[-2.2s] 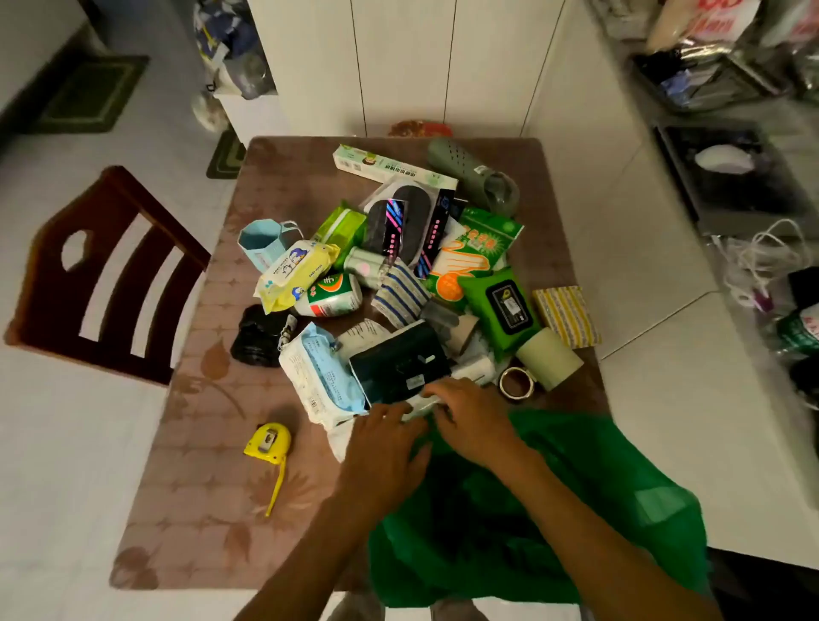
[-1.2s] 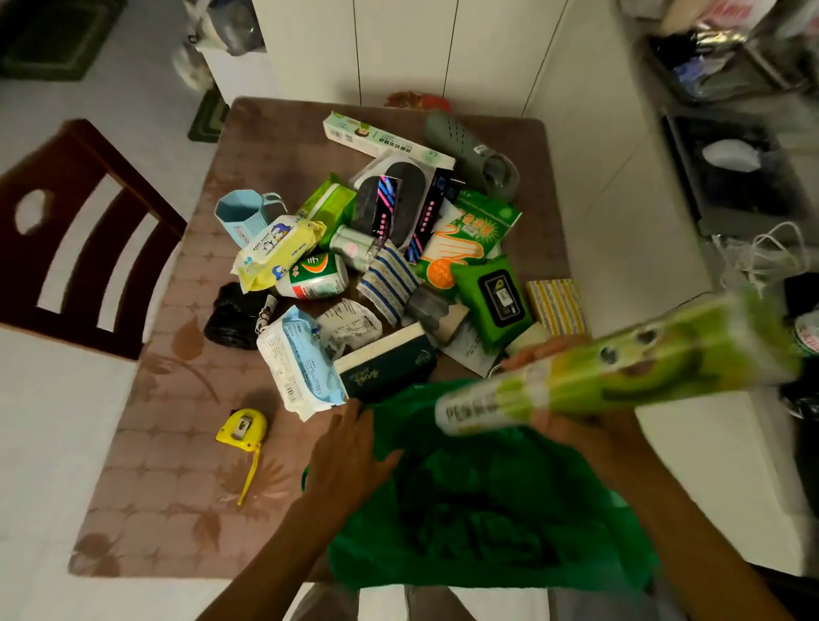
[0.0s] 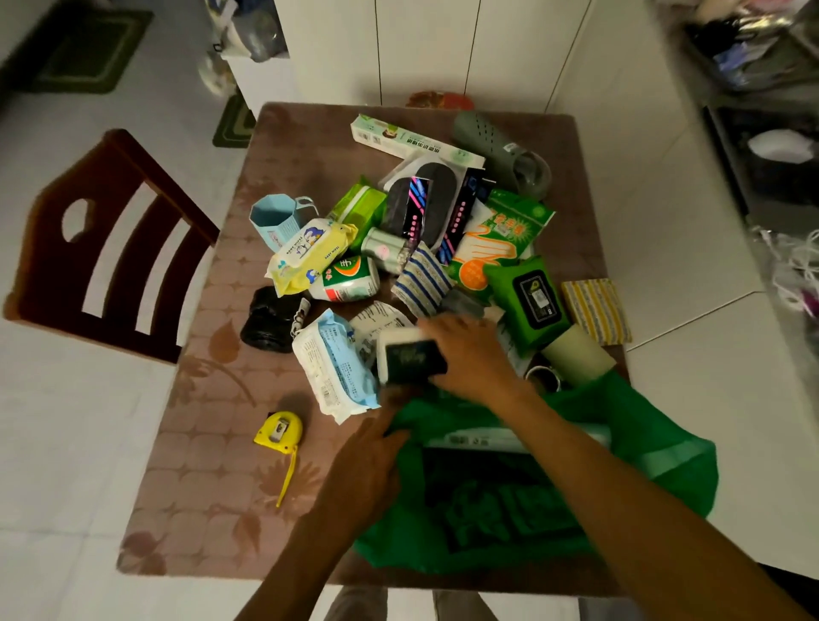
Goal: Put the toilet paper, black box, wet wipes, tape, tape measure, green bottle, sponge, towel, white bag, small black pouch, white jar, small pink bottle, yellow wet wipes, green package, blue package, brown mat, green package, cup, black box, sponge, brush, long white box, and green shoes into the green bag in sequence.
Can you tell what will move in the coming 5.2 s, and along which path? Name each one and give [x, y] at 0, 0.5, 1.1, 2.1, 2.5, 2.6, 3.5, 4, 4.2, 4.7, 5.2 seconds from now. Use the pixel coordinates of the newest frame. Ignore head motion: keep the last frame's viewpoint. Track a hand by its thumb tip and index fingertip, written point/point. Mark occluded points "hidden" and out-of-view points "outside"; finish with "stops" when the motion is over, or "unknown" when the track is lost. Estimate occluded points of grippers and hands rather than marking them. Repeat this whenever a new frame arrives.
green fabric bag: [531, 480] [535, 484] [518, 486] [522, 494] [517, 493] [502, 497] [532, 475] [528, 471] [508, 470] [533, 484] [527, 476]
black tissue pack: [420, 356] [473, 493] [470, 484] stops
light blue wet wipes pack: [335, 365] [335, 365] [338, 355] [554, 491] [576, 483] stops
wide beige tape roll: [577, 355] [577, 355] [577, 355] [577, 355] [577, 355] [579, 348] [452, 406] [442, 422] [443, 423] [456, 426] [430, 424]
translucent grey-green bottle: [466, 306] [466, 306] [466, 306] [466, 306] [466, 306] [466, 306] [466, 306] [466, 306] [465, 315] [557, 380] [476, 435]
left hand: [388, 470]/[410, 439] [397, 474]/[412, 409] [377, 358]/[319, 352] [449, 461]/[449, 394] [422, 441]/[446, 415] [407, 448]/[427, 446] [420, 431]/[427, 372] [432, 412]/[422, 374] [430, 417]/[424, 382] [469, 422]/[449, 372] [432, 415]/[424, 378]
right hand: [433, 372]/[422, 317] [475, 490]/[473, 465] [495, 453]/[492, 446] [557, 536]/[544, 459] [547, 398]/[560, 364] [560, 356]/[598, 315] [451, 444]/[462, 389] [472, 360]/[477, 333] [469, 337]/[492, 291] [544, 426]/[571, 366] [484, 468]/[475, 412]

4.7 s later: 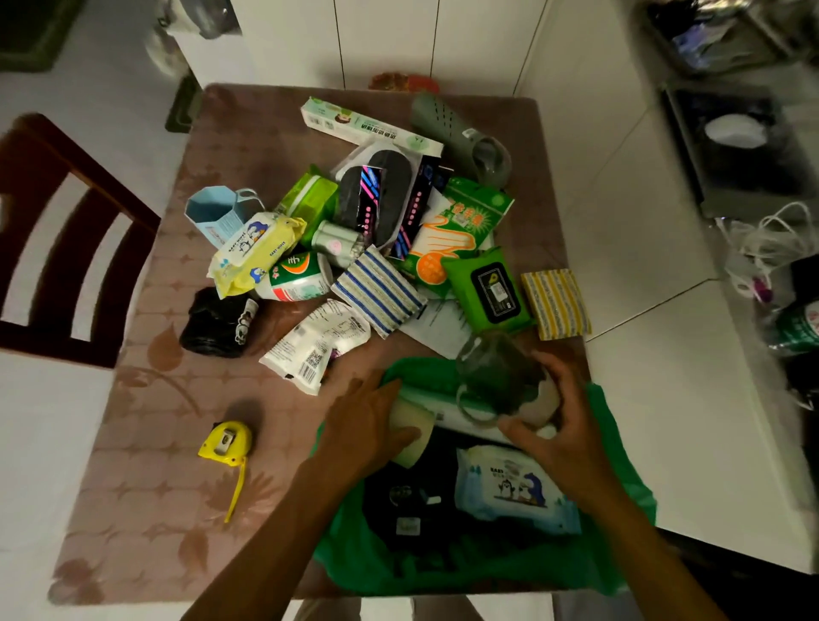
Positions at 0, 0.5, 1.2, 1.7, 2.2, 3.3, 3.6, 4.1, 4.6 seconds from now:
green fabric bag: [486, 487] [478, 480] [467, 493] [472, 483] [449, 483] [451, 459] [472, 459] stops
wide beige tape roll: [409, 429] [380, 430] [368, 442] stops
translucent grey-green bottle: [507, 380] [432, 437] [418, 441] stops
yellow tape measure: [227, 442] [227, 442] [350, 376] [466, 501] [457, 512] stops
green wipes pack with black lid: [489, 292] [489, 292] [489, 292] [489, 292] [484, 286] [490, 472] stops
yellow striped sponge: [554, 303] [554, 303] [554, 303] [554, 303] [554, 303] [554, 303] [554, 303] [563, 292] [471, 421]
left hand: [420, 426]/[401, 374] [379, 422]/[371, 383] [406, 406]/[378, 342] [417, 465]/[428, 430] [417, 413]/[418, 397] [377, 344]/[392, 311] [395, 382]/[428, 357] [389, 417]/[407, 398] [393, 383]/[400, 341]
right hand: [493, 429]/[521, 366] [440, 471]/[430, 413] [464, 431]/[461, 386] [456, 515]/[460, 481] [471, 318]/[514, 279] [563, 410]/[549, 404] [608, 373]/[597, 356] [569, 309]/[585, 290] [490, 458]/[490, 435]

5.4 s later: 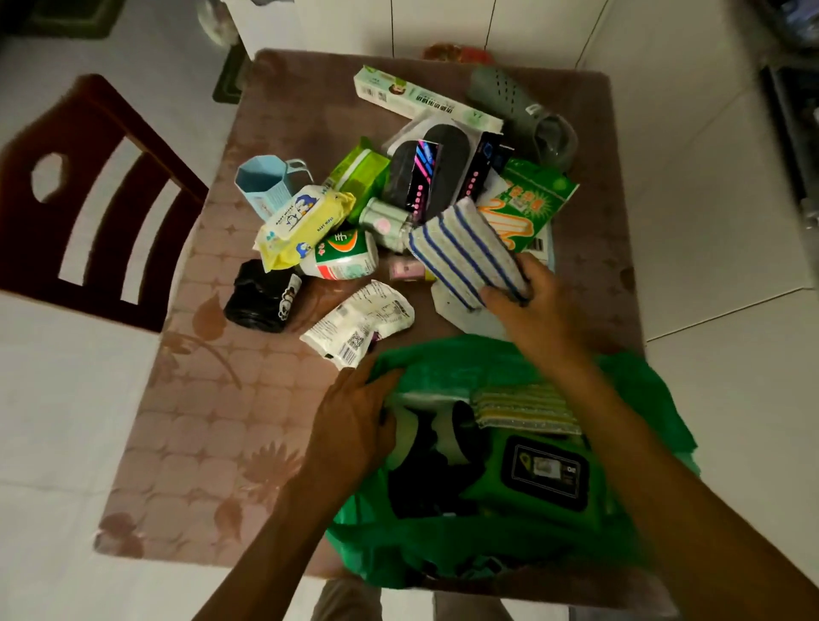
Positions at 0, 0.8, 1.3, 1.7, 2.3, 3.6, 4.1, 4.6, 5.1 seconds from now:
blue striped sponge cloth: [467, 253] [437, 497] stops
white printed snack pouch: [358, 324] [372, 315] [484, 333] [524, 387] [426, 419] stops
flat white printed bag: [467, 314] [467, 314] [467, 314] [467, 314] [486, 297] [553, 470] [545, 472] stops
small black pouch: [264, 296] [264, 296] [264, 296] [264, 296] [264, 296] [264, 296] [263, 289] [268, 321] [486, 427]
left hand: [382, 418]/[398, 377] [381, 337]/[347, 302] [483, 380]/[468, 310] [384, 380]/[383, 374] [453, 387]/[438, 329] [451, 350]/[447, 371] [328, 300]/[294, 292] [305, 329]/[254, 283] [388, 443]/[350, 379]
right hand: [483, 302]/[491, 279] [502, 442]/[508, 441] [499, 353]/[477, 332] [510, 419]/[516, 382] [513, 291]/[513, 284] [572, 466]/[585, 429] [494, 379]/[499, 367] [504, 406]/[502, 386] [496, 424]/[505, 399]

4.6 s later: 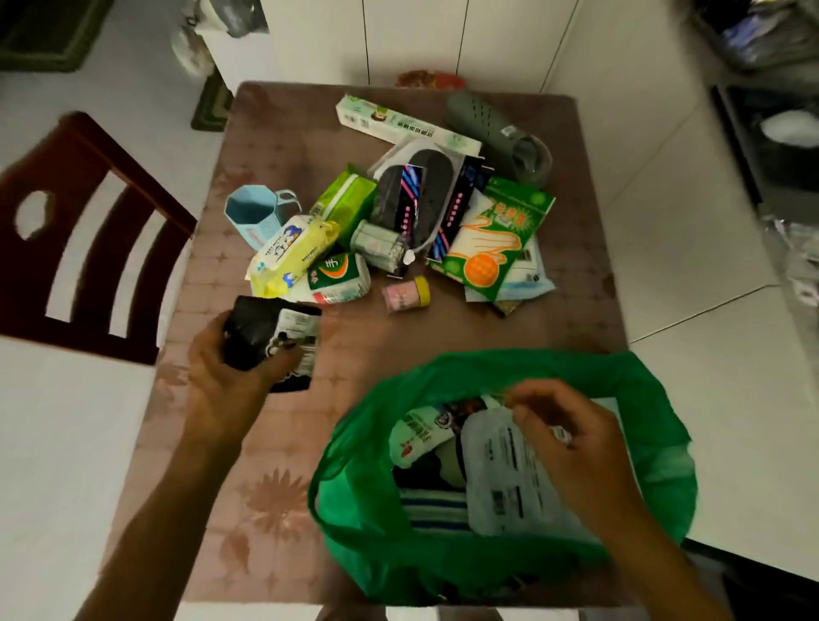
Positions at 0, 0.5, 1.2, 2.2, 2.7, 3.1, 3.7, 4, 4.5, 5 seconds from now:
green fabric bag: [505, 474] [505, 474] [514, 468] [496, 457] stops
yellow striped sponge: [552, 411] [552, 411] hidden hidden hidden hidden [506, 396] [520, 381] [546, 354] [522, 382]
small black pouch: [273, 342] [494, 433] [368, 462] [374, 416] stops
white jar with green label: [333, 278] [333, 278] [333, 278] [339, 279] [445, 202] [623, 382] [573, 389] [554, 405] [584, 408] [497, 395]
left hand: [313, 347]/[261, 305] [399, 452]/[357, 393] [353, 452]/[359, 437] [357, 308]/[355, 253] [487, 258]/[460, 149] [634, 371]/[622, 345] [552, 472]/[547, 427] [547, 452]/[535, 408] [536, 459]/[522, 368] [513, 439]/[520, 413]
right hand: [507, 407]/[504, 389] [500, 426]/[506, 402] [366, 482]/[350, 448] [508, 363]/[497, 356] [567, 387]/[568, 371] [598, 436]/[645, 357] [565, 436]/[596, 359] [555, 437]/[583, 366] [567, 455]/[631, 379] [499, 436]/[517, 363]

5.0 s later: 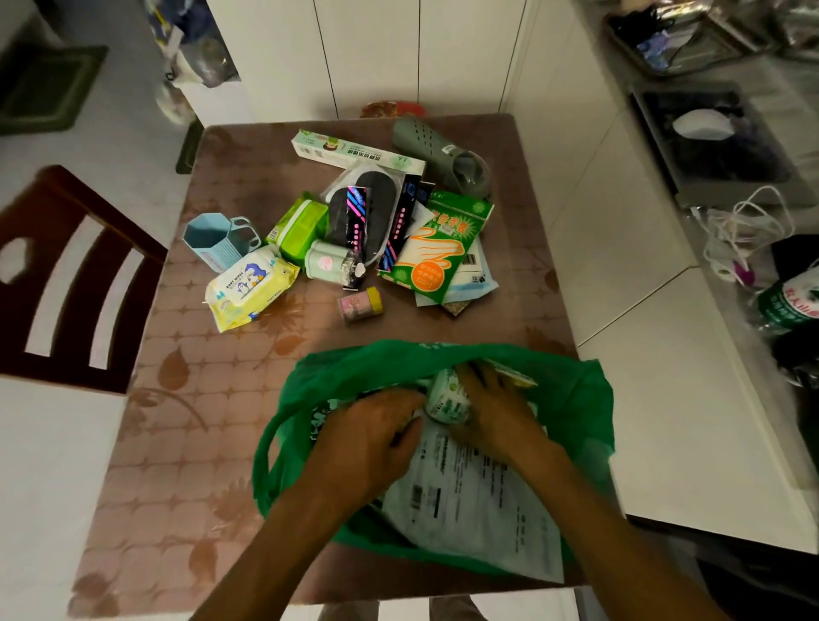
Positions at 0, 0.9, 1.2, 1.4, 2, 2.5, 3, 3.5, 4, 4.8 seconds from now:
green fabric bag: [435, 461] [410, 440] [401, 434] [415, 446] [396, 467] [396, 467] [368, 434] [403, 442] [432, 448] [428, 450]
flat white printed bag: [473, 502] [473, 502] [473, 502] [455, 487] [481, 499] [455, 468] [456, 486] stops
small pink bottle with yellow cap: [360, 303] [360, 303] [360, 303] [360, 303] [360, 303] [360, 303] [357, 302] [397, 258] [417, 376] [428, 370]
yellow wet wipes pack: [251, 288] [251, 288] [251, 288] [251, 288] [251, 288] [251, 288] [251, 288] [251, 288] [251, 288] [244, 306]
left hand: [425, 422]/[433, 398] [310, 328]/[319, 320] [357, 360]/[357, 342] [400, 402]/[396, 362] [441, 532]/[455, 446] [382, 422]/[392, 407] [323, 382]/[334, 338] [334, 351]/[338, 336] [321, 379]/[313, 328] [254, 314]/[223, 300]
right hand: [438, 429]/[454, 360] [580, 312]/[566, 324] [495, 436]/[495, 416] [504, 520]/[527, 468] [494, 493]/[490, 481] [471, 422]/[482, 430] [365, 315]/[356, 290] [388, 276]/[399, 256] [396, 385]/[404, 367] [428, 420]/[420, 398]

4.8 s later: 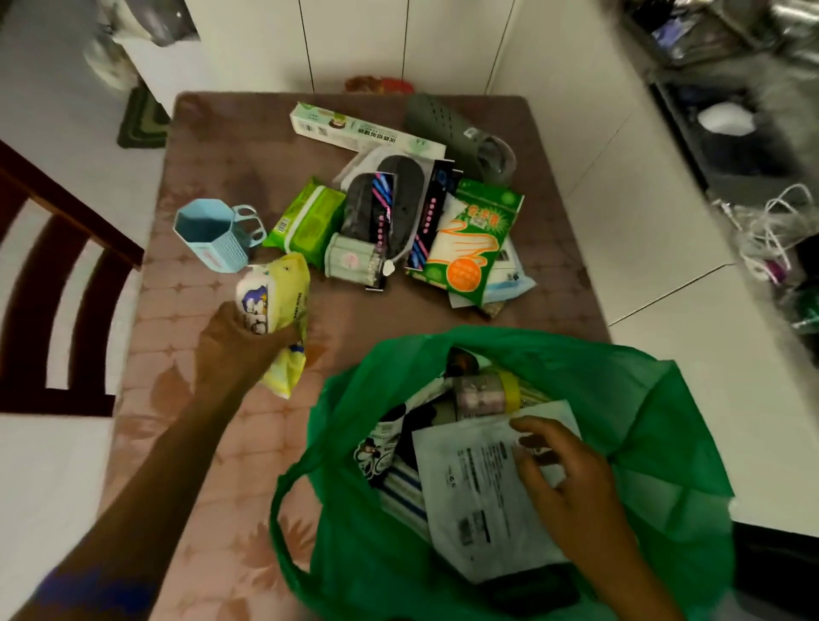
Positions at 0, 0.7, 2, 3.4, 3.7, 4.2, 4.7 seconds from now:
green fabric bag: [505, 474] [505, 474] [519, 480] [490, 441] [489, 436] [511, 467] [511, 483]
yellow wet wipes pack: [275, 318] [477, 437] [405, 475] stops
green disposable gloves package: [471, 239] [471, 239] [532, 485] [523, 452] stops
flat blue and white package: [507, 273] [507, 273] [507, 273] [480, 242] [485, 242] [619, 236] [505, 466]
left hand: [299, 330]/[251, 311] [525, 476]/[452, 412] [438, 325]/[437, 340] [429, 334]/[431, 325] [429, 340]/[433, 330] [441, 356]/[425, 349] [421, 339]/[418, 329]
right hand: [519, 448]/[511, 425] [543, 395]/[535, 379] [584, 437]/[555, 429] [471, 269]/[494, 269] [473, 275]/[506, 270] [657, 244]/[675, 218] [558, 415]/[560, 378]

